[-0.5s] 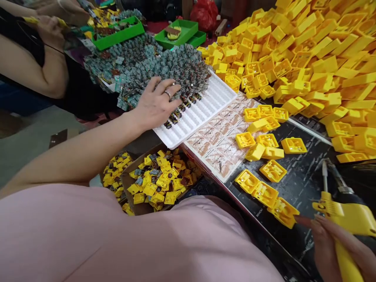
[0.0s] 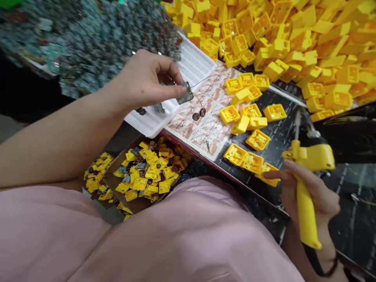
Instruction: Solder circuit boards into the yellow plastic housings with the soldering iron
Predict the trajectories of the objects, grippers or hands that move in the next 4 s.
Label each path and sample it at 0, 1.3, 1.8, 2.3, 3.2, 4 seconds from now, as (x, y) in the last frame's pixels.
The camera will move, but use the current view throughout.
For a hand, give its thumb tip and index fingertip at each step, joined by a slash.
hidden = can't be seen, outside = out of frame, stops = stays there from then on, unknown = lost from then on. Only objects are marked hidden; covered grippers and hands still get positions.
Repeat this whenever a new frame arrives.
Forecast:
yellow soldering iron: (305, 172) (341, 197) (311, 208) (294, 213) (308, 215) (308, 205)
small circuit board with wires: (184, 93) hidden hidden hidden hidden (213, 132)
left hand: (188, 88)/(177, 87) (217, 137)/(216, 140) (224, 147)/(221, 151) (227, 149)/(220, 154) (226, 148)/(218, 153) (224, 155)/(226, 156)
right hand: (279, 170)/(278, 164) (319, 202)/(371, 177) (290, 199)/(322, 187) (267, 196)/(281, 204) (290, 208)/(284, 209) (283, 191)/(294, 180)

